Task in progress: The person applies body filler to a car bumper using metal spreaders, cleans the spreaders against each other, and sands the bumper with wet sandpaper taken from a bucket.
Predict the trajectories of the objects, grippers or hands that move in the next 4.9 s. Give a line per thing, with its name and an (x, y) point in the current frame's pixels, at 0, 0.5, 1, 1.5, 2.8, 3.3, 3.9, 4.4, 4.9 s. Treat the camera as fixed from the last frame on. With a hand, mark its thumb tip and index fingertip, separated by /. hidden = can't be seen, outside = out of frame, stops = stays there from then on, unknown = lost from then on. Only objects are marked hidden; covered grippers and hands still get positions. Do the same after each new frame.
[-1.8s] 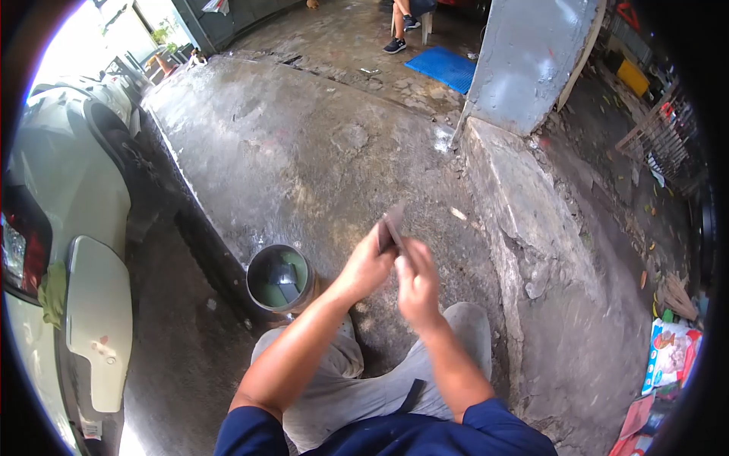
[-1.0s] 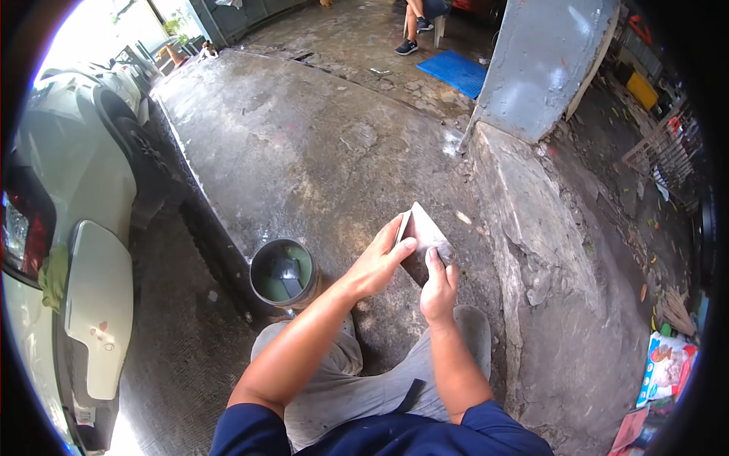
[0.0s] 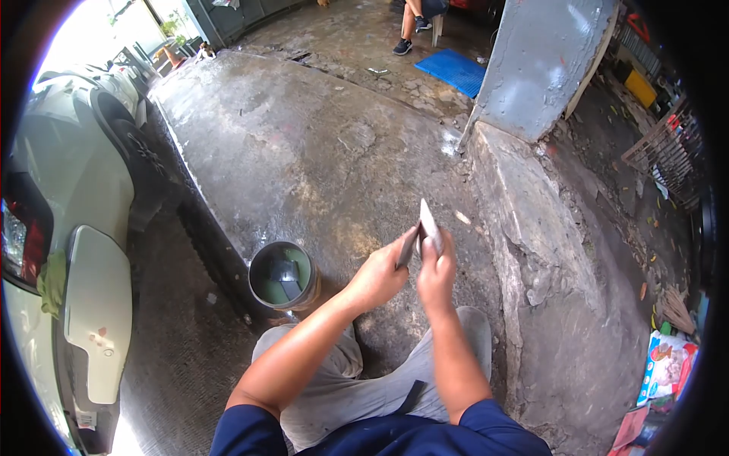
plain metal spreader: (408, 247) (404, 241) (412, 254) (389, 232) (390, 242) (377, 241) (388, 248) (404, 253) (395, 227)
pink-stained metal spreader: (429, 228) (465, 237) (462, 236) (413, 264) (456, 239) (421, 245) (415, 256) (428, 239) (494, 331)
left hand: (404, 268)/(416, 230) (402, 257)/(404, 238) (403, 272)/(407, 255) (391, 246)/(393, 230) (371, 250)/(379, 239) (362, 241)/(366, 237) (369, 250)/(379, 241) (376, 257)/(385, 248) (372, 232)/(373, 211)
right hand: (430, 241)/(427, 227) (485, 231)/(483, 226) (474, 222)/(481, 218) (416, 246)/(423, 232) (471, 238)/(470, 230) (439, 260)/(436, 245) (431, 270)/(422, 254) (444, 252)/(444, 237) (499, 329)/(500, 331)

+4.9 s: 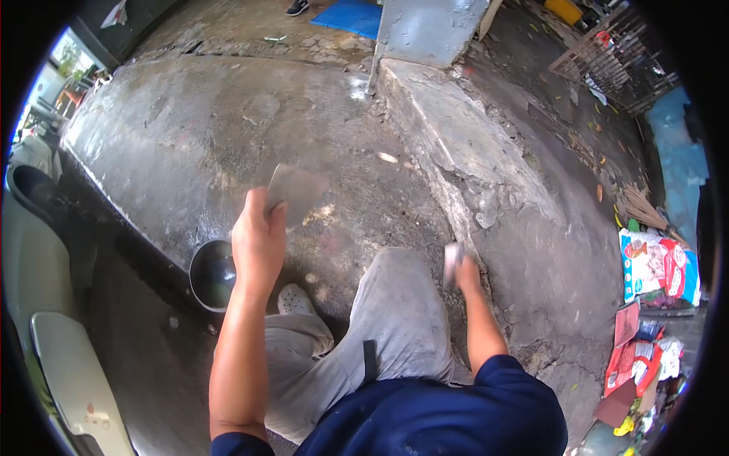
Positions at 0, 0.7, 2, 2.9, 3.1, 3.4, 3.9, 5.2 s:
plain metal spreader: (296, 194) (325, 168) (302, 193) (311, 206) (301, 198) (309, 207) (307, 210) (316, 225)
pink-stained metal spreader: (452, 264) (350, 177) (307, 250) (332, 198) (320, 237) (325, 194) (319, 202) (372, 176)
left hand: (273, 207)/(267, 185) (341, 210)/(326, 188) (319, 229)/(309, 171) (320, 228)/(308, 170) (307, 236)/(302, 173) (312, 238)/(307, 173) (320, 232)/(304, 179) (319, 232)/(302, 188)
right hand: (457, 261)/(459, 263) (355, 183)/(346, 179) (314, 254)/(292, 230) (328, 220)/(316, 189) (318, 235)/(302, 210) (324, 216)/(317, 192) (320, 217)/(316, 193) (381, 162)/(383, 160)

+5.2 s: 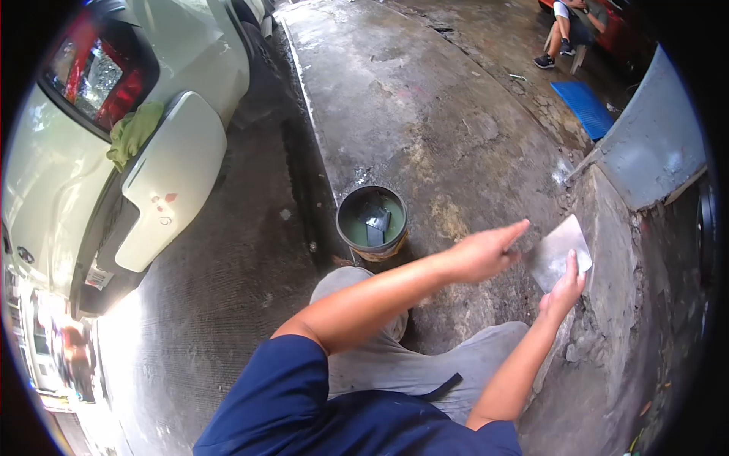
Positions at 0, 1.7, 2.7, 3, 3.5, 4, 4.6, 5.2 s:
plain metal spreader: (515, 253) (535, 229) (531, 246) (522, 227) (529, 252) (530, 249) (531, 258) (535, 234)
pink-stained metal spreader: (559, 253) (531, 351) (570, 258) (528, 273) (550, 263) (561, 245) (549, 269) (523, 272)
left hand: (515, 260)/(525, 221) (509, 230)/(527, 218) (500, 272)/(523, 262) (517, 259)/(531, 218) (521, 267)/(544, 226) (525, 271)/(545, 226) (532, 246)/(539, 215) (515, 271)/(541, 228)
right hand: (575, 249)/(571, 248) (538, 347)/(541, 346) (579, 272)/(565, 249) (531, 275)/(540, 249) (528, 270)/(544, 243) (543, 256)/(551, 235) (552, 277)/(555, 253) (534, 267)/(541, 241)

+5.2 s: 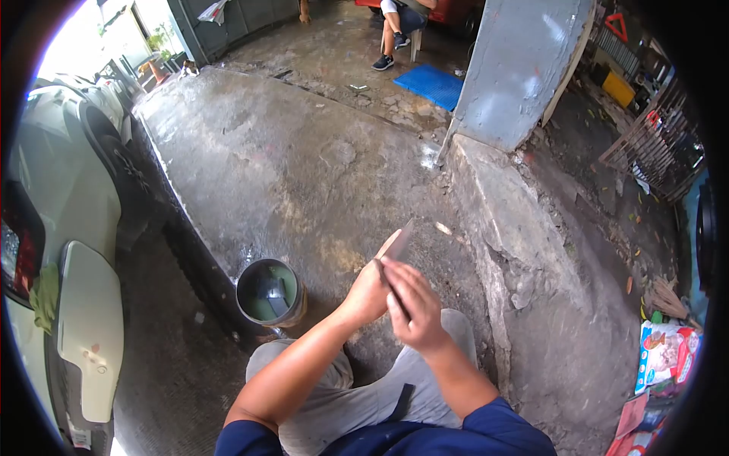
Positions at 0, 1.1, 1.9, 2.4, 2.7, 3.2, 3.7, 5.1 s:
plain metal spreader: (398, 244) (389, 269) (428, 264) (402, 258) (390, 261) (374, 263) (369, 276) (416, 250)
pink-stained metal spreader: (393, 290) (420, 237) (434, 225) (401, 229) (391, 232) (374, 231) (363, 241) (481, 233)
left hand: (395, 286)/(401, 236) (393, 254)/(395, 248) (357, 252)/(358, 239) (324, 262)/(310, 255) (97, 289)/(82, 289) (47, 304)/(27, 297) (50, 298)/(28, 292) (410, 277)/(414, 258)
right hand: (401, 280)/(397, 254) (442, 246)/(424, 237) (451, 247)/(433, 239) (421, 240)/(408, 237) (411, 241)/(401, 236) (397, 239)/(385, 235) (390, 246)/(384, 243) (484, 241)/(476, 230)

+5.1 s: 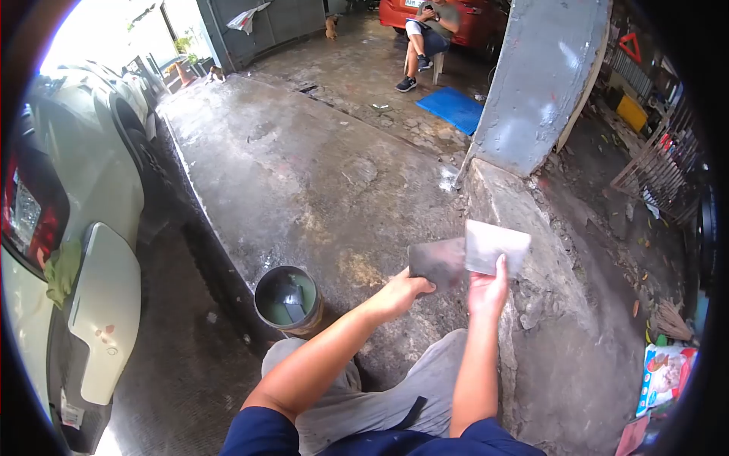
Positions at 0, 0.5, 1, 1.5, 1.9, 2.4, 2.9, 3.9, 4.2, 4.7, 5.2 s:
plain metal spreader: (437, 262) (431, 256) (439, 265) (136, 297) (352, 245) (399, 264) (387, 269) (397, 254) (389, 255) (406, 256) (406, 270)
pink-stained metal spreader: (497, 250) (433, 288) (458, 255) (445, 250) (422, 243) (430, 255) (395, 277) (416, 304) (443, 262) (462, 272) (486, 292)
left hand: (431, 286)/(435, 270) (435, 289)/(435, 246) (430, 287)/(436, 240) (162, 267)/(164, 260) (336, 247)/(348, 246) (396, 265)/(389, 237) (396, 284)/(395, 254) (390, 270)/(395, 254) (370, 265)/(385, 250) (378, 272)/(400, 253) (399, 270)/(396, 249)
right hand: (499, 257)/(492, 248) (434, 284)/(431, 263) (455, 260)/(453, 250) (461, 240)/(457, 243) (437, 251)/(432, 233) (440, 265)/(431, 253) (401, 273)/(400, 255) (427, 279)/(430, 266) (453, 275)/(452, 261) (475, 272)/(472, 268) (499, 296)/(497, 293)

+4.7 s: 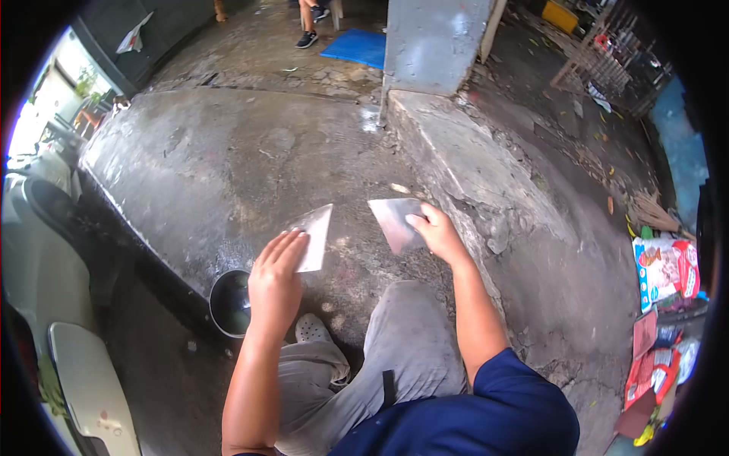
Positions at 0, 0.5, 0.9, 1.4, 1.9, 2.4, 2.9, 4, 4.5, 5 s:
plain metal spreader: (311, 237) (324, 247) (354, 234) (336, 236) (356, 250) (355, 241) (336, 237) (348, 256) (374, 184) (367, 173)
pink-stained metal spreader: (398, 223) (435, 234) (386, 235) (379, 234) (376, 210) (375, 234) (398, 207) (392, 260) (397, 224) (379, 217)
left hand: (287, 266)/(303, 237) (316, 251)/(305, 228) (364, 251)/(367, 239) (343, 260)/(330, 213) (358, 265)/(345, 224) (364, 264)/(341, 221) (346, 261)/(338, 229) (334, 239)/(339, 244) (343, 274)/(343, 266) (355, 286)/(349, 257)
right hand: (412, 220)/(408, 215) (451, 236)/(449, 231) (393, 242)/(375, 246) (386, 249)/(379, 225) (385, 221)/(375, 216) (379, 245)/(367, 230) (408, 190)/(411, 178) (393, 240)/(391, 228) (424, 203)/(412, 193) (406, 197)/(386, 190)

